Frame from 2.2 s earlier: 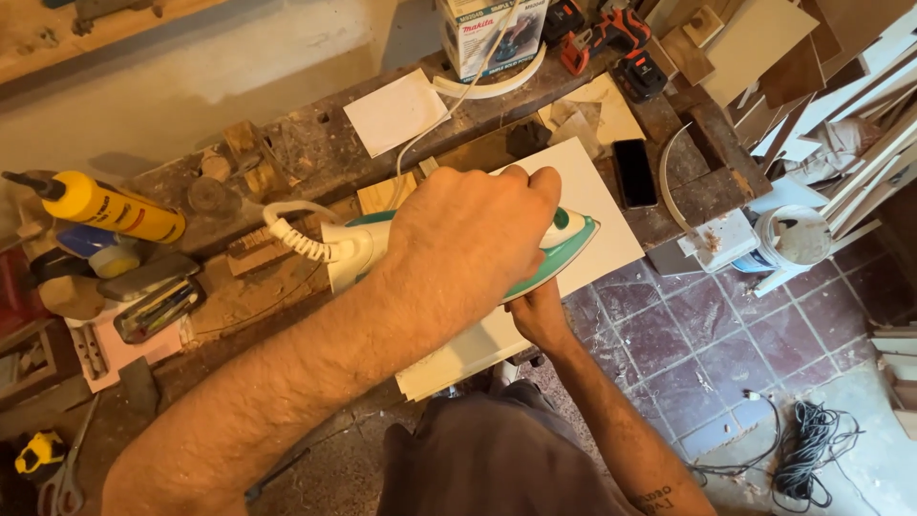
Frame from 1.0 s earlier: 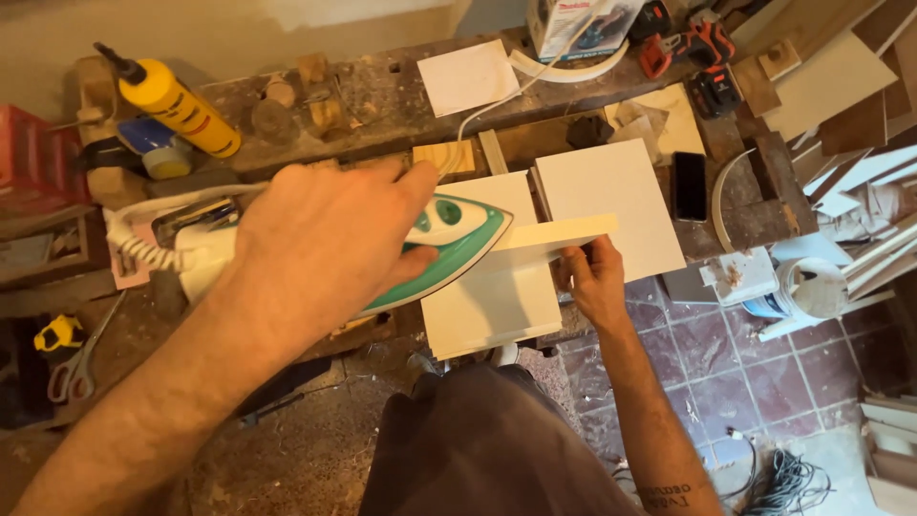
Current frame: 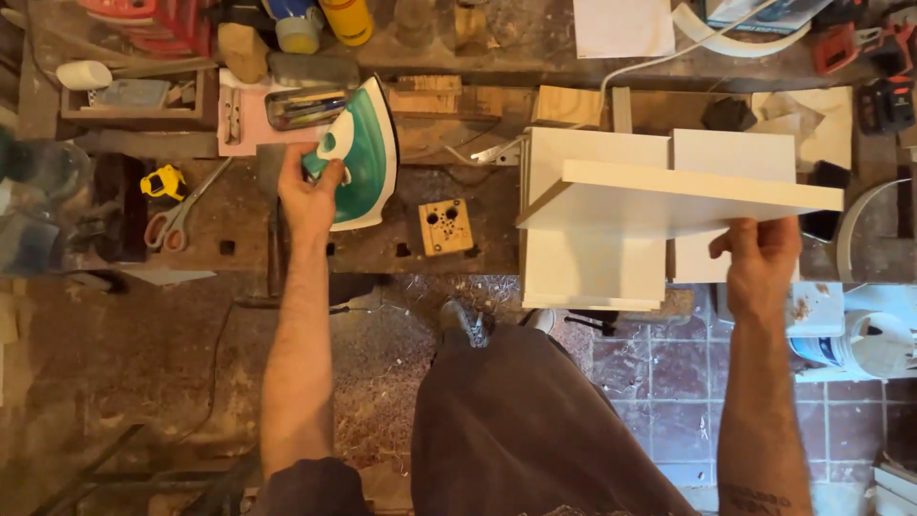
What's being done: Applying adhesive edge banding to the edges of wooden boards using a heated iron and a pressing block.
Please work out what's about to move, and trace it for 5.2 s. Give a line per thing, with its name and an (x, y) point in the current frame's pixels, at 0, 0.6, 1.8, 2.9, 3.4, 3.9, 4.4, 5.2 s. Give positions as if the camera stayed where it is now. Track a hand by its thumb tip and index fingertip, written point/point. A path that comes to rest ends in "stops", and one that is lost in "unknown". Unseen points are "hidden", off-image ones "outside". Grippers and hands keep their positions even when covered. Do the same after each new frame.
green and white clothes iron: (358, 161) (319, 183) (327, 176) stops
wooden pressing block with holes: (446, 226) (446, 226) (522, 147) (822, 203) (676, 200) (551, 183) (784, 195) (497, 211)
white laminated board: (666, 201) (674, 203) (680, 197) hidden (712, 211) (663, 203) (684, 221) (669, 211)
left hand: (336, 160)/(321, 153) (281, 203)/(276, 181) (576, 227)/(587, 60) (905, 255)/outside (748, 255)/(783, 123) (631, 240)/(625, 97) (825, 249)/(869, 126) (548, 259)/(524, 153)
right hand: (744, 209)/(751, 190) (743, 205)/(749, 187) (756, 208)/(759, 207) (749, 215)/(745, 215) (774, 212)/(763, 211) (769, 211)/(754, 213) (754, 222)/(746, 224) (767, 224)/(757, 230)

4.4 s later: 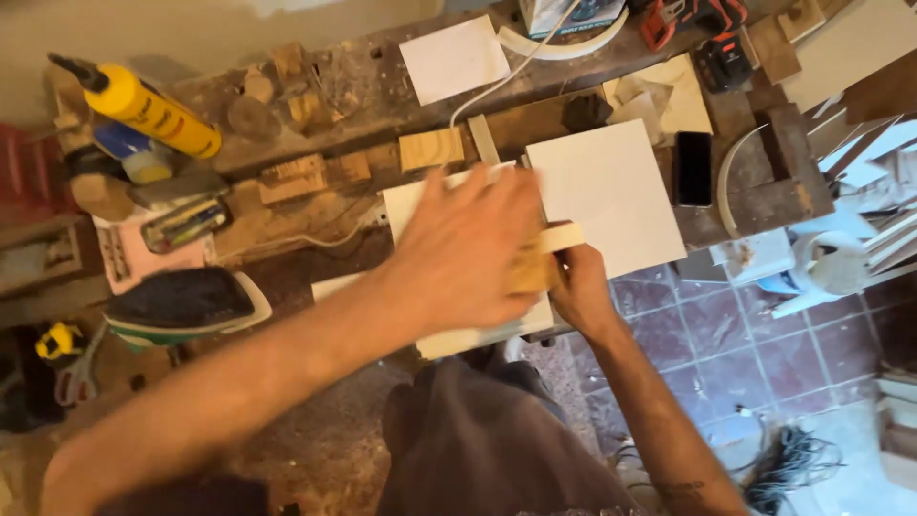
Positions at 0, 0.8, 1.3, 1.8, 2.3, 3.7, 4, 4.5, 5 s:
wooden pressing block with holes: (519, 247) (261, 338) (371, 292) (586, 253) (273, 385) (306, 307) stops
white laminated board: (480, 272) (466, 266) (462, 268) (467, 264) (472, 260) (451, 249) (444, 257) (432, 250) (436, 250)
left hand: (536, 305)/(534, 185) (293, 385)/(251, 289) (407, 341)/(376, 220) (593, 311)/(602, 177) (279, 419)/(250, 341) (449, 256)/(396, 239) (441, 261)/(394, 241) (433, 262)/(395, 230) (431, 264)/(399, 227)
right hand: (540, 257)/(536, 259) (551, 257)/(543, 265) (542, 256)/(537, 261) (538, 263)/(537, 254) (538, 251)/(541, 242) (553, 253)/(548, 198) (441, 299)/(417, 172) (452, 282)/(430, 219) (447, 287)/(428, 220)

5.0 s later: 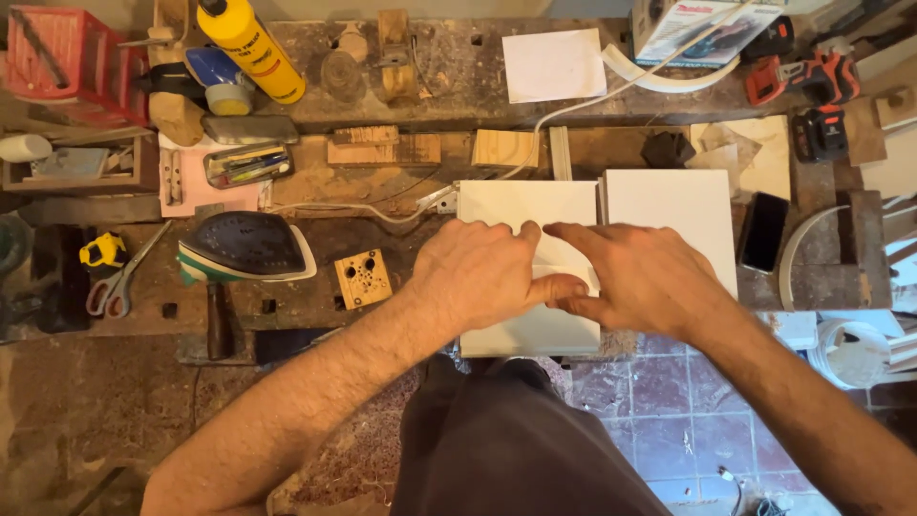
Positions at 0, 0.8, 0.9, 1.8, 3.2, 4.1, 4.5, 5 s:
white laminated board: (566, 265) (557, 272) (550, 272) (576, 251) (528, 292) (545, 272) (539, 280) (539, 280)
left hand: (583, 283)/(525, 231) (467, 293)/(455, 270) (465, 288)/(451, 273) (467, 286)/(450, 257) (454, 314)/(458, 275) (528, 301)/(488, 259) (693, 344)/(664, 286) (701, 333)/(648, 289)
right hand: (565, 304)/(554, 231) (449, 303)/(463, 231) (449, 299)/(467, 240) (631, 279)/(634, 246) (604, 328)/(609, 314) (644, 297)/(643, 291) (716, 299)/(750, 293) (734, 289)/(749, 301)

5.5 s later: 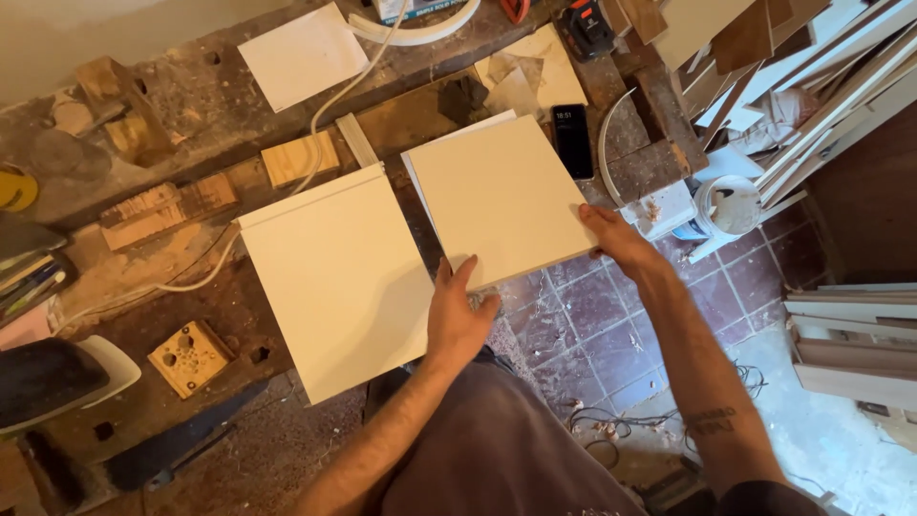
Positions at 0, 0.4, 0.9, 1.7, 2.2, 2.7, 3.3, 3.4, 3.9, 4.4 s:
white laminated board: (502, 201) (445, 250) (291, 317) (261, 316) (265, 307) (246, 321) (257, 315) (259, 312) (241, 321) (229, 327)
left hand: (492, 298)/(469, 257) (343, 335)/(325, 317) (77, 438)/(32, 424) (139, 383)/(100, 353) (129, 378)/(116, 358) (124, 375)/(100, 354) (147, 398)/(89, 362) (49, 434)/outside (132, 381)/(71, 351) (157, 368)/(93, 330)
right hand: (582, 207)/(577, 217) (575, 247)/(561, 275) (374, 264)/(399, 318) (482, 262)/(477, 254) (236, 373)/(137, 359) (370, 300)/(344, 249) (339, 308)/(294, 280) (346, 303)/(307, 272) (371, 282)/(354, 242) (497, 244)/(489, 271)

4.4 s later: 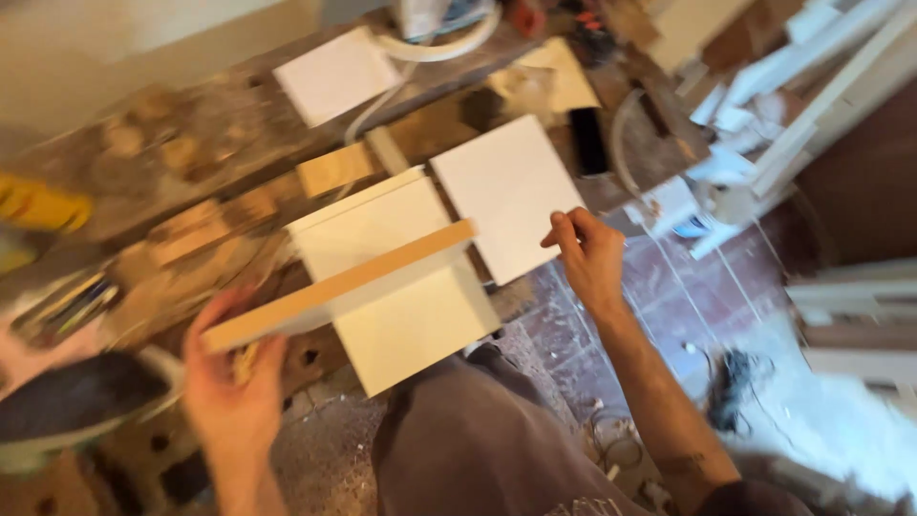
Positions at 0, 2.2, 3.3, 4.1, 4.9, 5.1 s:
white laminated board: (344, 291) outside (343, 313) (326, 324) (293, 356) (292, 357)
white edge banding strip: hidden (408, 193) (347, 277) (322, 294) (305, 310) (306, 311)
left hand: (283, 330)/(232, 295) outside (269, 330)/(244, 301) (273, 336)/(256, 300) (245, 351)/(215, 324) (243, 350)/(216, 326)
right hand: (560, 215)/(552, 242) (592, 202)/(595, 177) (439, 236)/(437, 215) (359, 306)/(349, 282) (333, 305)/(324, 305) (333, 305)/(324, 305)

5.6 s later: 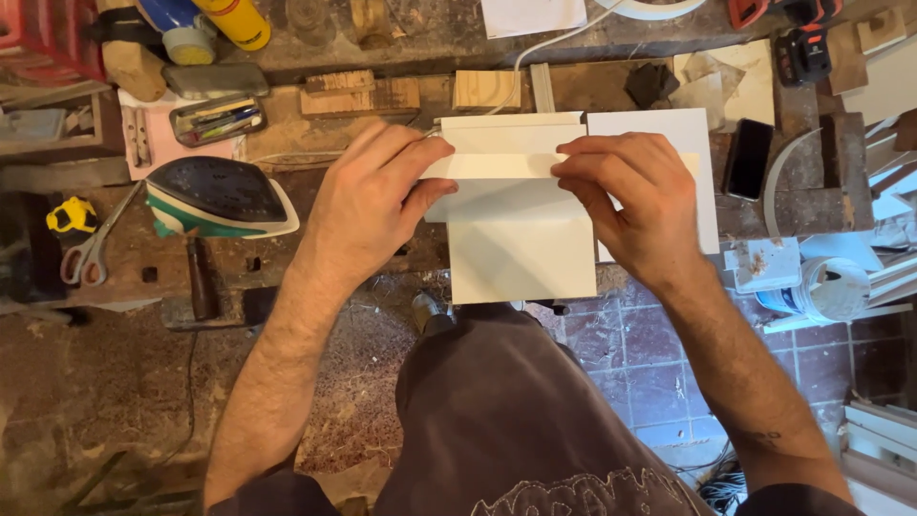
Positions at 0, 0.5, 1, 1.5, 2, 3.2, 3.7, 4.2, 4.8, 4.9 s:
green and white clothes iron: (219, 199) (219, 199) (219, 199) (220, 201) (195, 140) (492, 170) (603, 149) (685, 155) stops
white laminated board: (527, 196) (514, 197) (508, 190) (508, 196) (539, 205) (628, 194) (689, 182) (699, 206) hidden hidden
white edge banding strip: (536, 166) (531, 166) (540, 163) (549, 169) (552, 170) (616, 176) (699, 167) hidden hidden hidden
left hand: (454, 183)/(444, 149) (450, 191)/(433, 143) (173, 243)/(104, 212) (214, 226)/(177, 198) (211, 138)/(167, 68) (540, 192)/(514, 125) (645, 176)/(627, 115) (727, 179)/(721, 110) (739, 175)/(740, 110) (738, 175)/(736, 110)
right hand: (560, 169)/(561, 167) (559, 169)/(561, 168) (555, 164)/(559, 169) (563, 164)/(561, 173) (568, 170)/(569, 175) (659, 187)/(675, 180) (709, 187)/(740, 142) (681, 184)/(684, 152) (677, 182)/(671, 171) (677, 182)/(671, 174)

